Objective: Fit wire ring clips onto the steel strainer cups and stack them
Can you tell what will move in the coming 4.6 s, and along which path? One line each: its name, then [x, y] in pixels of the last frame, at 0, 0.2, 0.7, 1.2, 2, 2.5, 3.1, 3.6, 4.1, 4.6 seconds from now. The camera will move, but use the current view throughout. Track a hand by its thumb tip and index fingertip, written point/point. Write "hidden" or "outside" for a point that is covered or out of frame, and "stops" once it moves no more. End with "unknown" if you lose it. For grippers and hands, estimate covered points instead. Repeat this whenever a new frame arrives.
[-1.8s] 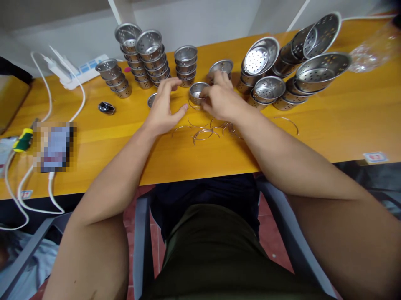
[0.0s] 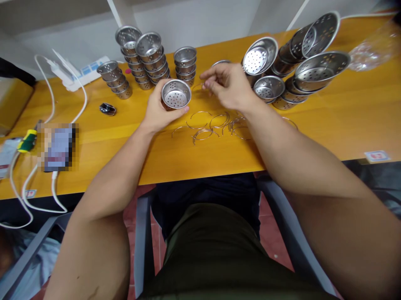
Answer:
perforated steel strainer cup: [176, 96] [181, 103] [184, 109] [180, 101] [185, 102] [186, 103] [180, 100] [180, 102] [174, 96] [187, 88]
thin wire ring clip: [199, 87] [194, 86] [192, 98] [194, 84] [187, 92] [187, 96] [184, 103] [182, 105] [176, 98] hidden
left hand: [185, 115]/[176, 84] [189, 121]/[184, 89] [193, 128]/[186, 101] [190, 118]/[179, 90] [192, 123]/[184, 91] [196, 125]/[185, 90] [188, 115]/[183, 94] [188, 120]/[181, 93] [183, 111]/[173, 84] [194, 114]/[178, 75]
right hand: [193, 87]/[196, 83] [189, 82]/[190, 80] [185, 102]/[189, 101] [194, 83]/[198, 87] [182, 93]/[184, 95] [184, 93]/[186, 93] [179, 101]/[188, 101] [180, 112]/[189, 104] [179, 109]/[180, 101] [182, 105]/[186, 78]

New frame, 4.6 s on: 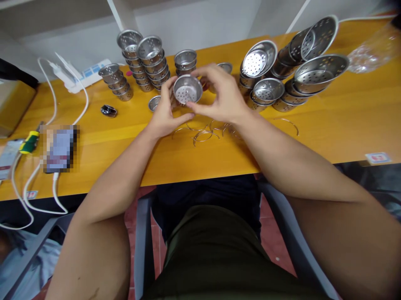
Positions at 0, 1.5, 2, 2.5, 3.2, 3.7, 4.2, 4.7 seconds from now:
perforated steel strainer cup: [187, 90] [219, 65] stops
perforated steel strainer cup: [155, 104] [167, 99] [180, 97] [174, 98] [171, 96] [173, 96] [180, 98] [184, 101]
thin wire ring clip: hidden hidden hidden hidden [213, 124] [206, 81] [203, 83] [188, 89]
left hand: [194, 116]/[178, 77] [174, 112]/[161, 83] [183, 120]/[177, 86] [190, 110]/[175, 87] [189, 107]/[172, 81] [190, 109]/[173, 83] [195, 111]/[181, 81] [194, 122]/[182, 88]
right hand: [182, 107]/[186, 80] [220, 119]/[219, 121] [219, 124]/[218, 123] [223, 122]/[221, 125] [221, 127]/[220, 128] [211, 88]/[204, 87] [193, 83]/[196, 72] [185, 90]/[186, 90]

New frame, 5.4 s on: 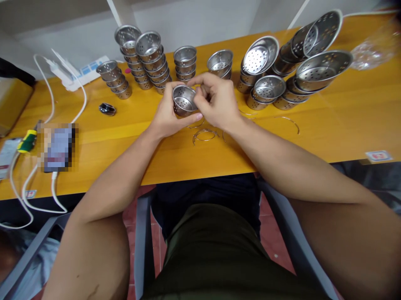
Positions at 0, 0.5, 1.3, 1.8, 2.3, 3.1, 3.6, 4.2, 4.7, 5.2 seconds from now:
perforated steel strainer cup: [185, 100] [181, 101] [182, 100] [183, 99] [182, 98] [211, 94] [214, 88] [222, 84] stops
perforated steel strainer cup: [185, 55] [185, 55] [185, 55] [185, 55] [185, 55] [185, 55] [185, 55] [185, 55] [182, 58] [175, 85]
left hand: [196, 125]/[184, 87] [191, 119]/[183, 89] [193, 116]/[184, 88] [193, 116]/[182, 86] [193, 116]/[181, 85] [193, 115]/[182, 86] [186, 115]/[185, 94] [177, 115]/[181, 107] [179, 113]/[177, 92] [190, 107]/[175, 73]
right hand: [186, 95]/[184, 90] [185, 113]/[191, 107] [184, 116]/[190, 107] [190, 106]/[189, 92] [188, 121]/[182, 109] [202, 103]/[212, 92] [204, 99]/[211, 92] [190, 104]/[184, 88] [182, 78]/[181, 67] [170, 110]/[180, 100]

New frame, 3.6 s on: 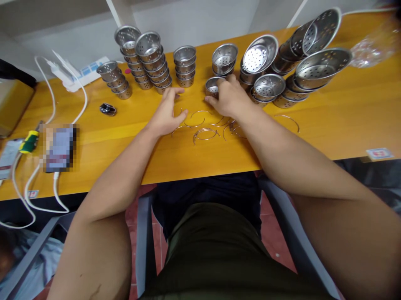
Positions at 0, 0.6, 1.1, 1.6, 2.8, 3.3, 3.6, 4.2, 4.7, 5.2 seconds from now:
perforated steel strainer cup: [185, 55] [185, 55] [181, 57] [175, 84] [182, 89] [189, 91] [194, 82] [193, 97] [193, 99] [195, 101]
perforated steel strainer cup: hidden hidden hidden [174, 94] [177, 97] [182, 96] [177, 93] [173, 83] [188, 86] [192, 89]
perforated steel strainer cup: hidden hidden hidden [175, 102] [174, 102] [177, 101] [171, 100] [164, 100] [172, 100] [169, 96]
perforated steel strainer cup: hidden hidden hidden [173, 108] [171, 106] [174, 105] [168, 106] [169, 112] [173, 116] [178, 120]
left hand: [186, 114]/[185, 93] [177, 114]/[181, 107] [179, 113]/[177, 92] [190, 106]/[175, 72] [191, 111]/[182, 84] [190, 115]/[189, 84] [189, 109]/[179, 81] [181, 98]/[169, 76] [188, 112]/[177, 77] [185, 103]/[164, 73]
right hand: [204, 99]/[211, 91] [190, 104]/[184, 87] [182, 77]/[181, 66] [170, 110]/[180, 99] [170, 108]/[181, 97] [173, 105]/[178, 82] [188, 89]/[186, 67] [187, 107]/[181, 84] [178, 105]/[177, 69] [183, 103]/[181, 79]

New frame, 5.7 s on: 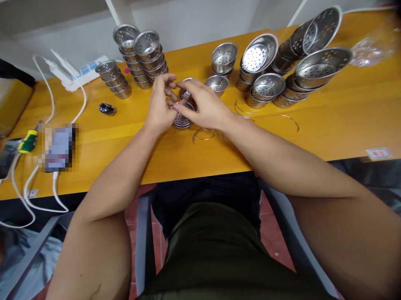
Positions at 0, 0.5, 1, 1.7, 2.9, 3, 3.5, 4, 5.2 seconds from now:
perforated steel strainer cup: [182, 115] [186, 99] [194, 98] [198, 81] [179, 96] [177, 94] [173, 88] [175, 94] [185, 100]
perforated steel strainer cup: [182, 123] [176, 103] [182, 110] [154, 99] [149, 99] stops
thin wire ring clip: hidden hidden hidden hidden [194, 129] [193, 126] [196, 112] [196, 88] [192, 91]
left hand: [190, 102]/[175, 79] [188, 117]/[180, 81] [191, 129]/[189, 93] [164, 100]/[150, 84] [190, 114]/[178, 83] [188, 111]/[176, 81] [179, 112]/[169, 76] [188, 108]/[174, 78] [190, 113]/[186, 88]
right hand: [171, 111]/[166, 92] [180, 93]/[181, 93] [188, 84]/[186, 86] [193, 78]/[206, 72] [201, 129]/[200, 129] [200, 126]/[197, 126] [192, 112]/[191, 111] [188, 85]/[188, 81] [185, 91]/[186, 86]

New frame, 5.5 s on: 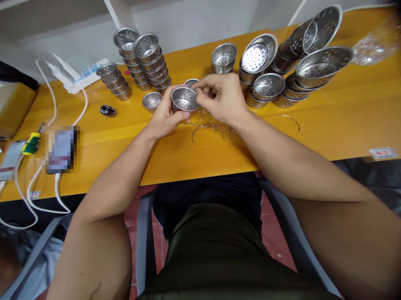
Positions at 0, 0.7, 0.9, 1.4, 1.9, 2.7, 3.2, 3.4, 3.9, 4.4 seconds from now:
thin wire ring clip: [190, 92] [187, 97] [187, 102] [185, 103] [184, 105] [181, 100] [178, 99] [179, 98] [182, 100] [180, 97]
left hand: [189, 114]/[185, 88] [192, 130]/[186, 88] [197, 130]/[188, 90] [190, 122]/[186, 93] [190, 123]/[184, 92] [189, 117]/[179, 86] [188, 117]/[178, 83] [189, 115]/[177, 81] [191, 117]/[181, 85] [189, 116]/[180, 80]
right hand: [186, 94]/[185, 91] [183, 93]/[187, 93] [182, 94]/[185, 92] [182, 102]/[189, 104] [189, 111]/[192, 105] [186, 101]/[187, 88] [185, 122]/[178, 107] [183, 121]/[176, 106] [182, 119]/[188, 105] [181, 117]/[179, 106]

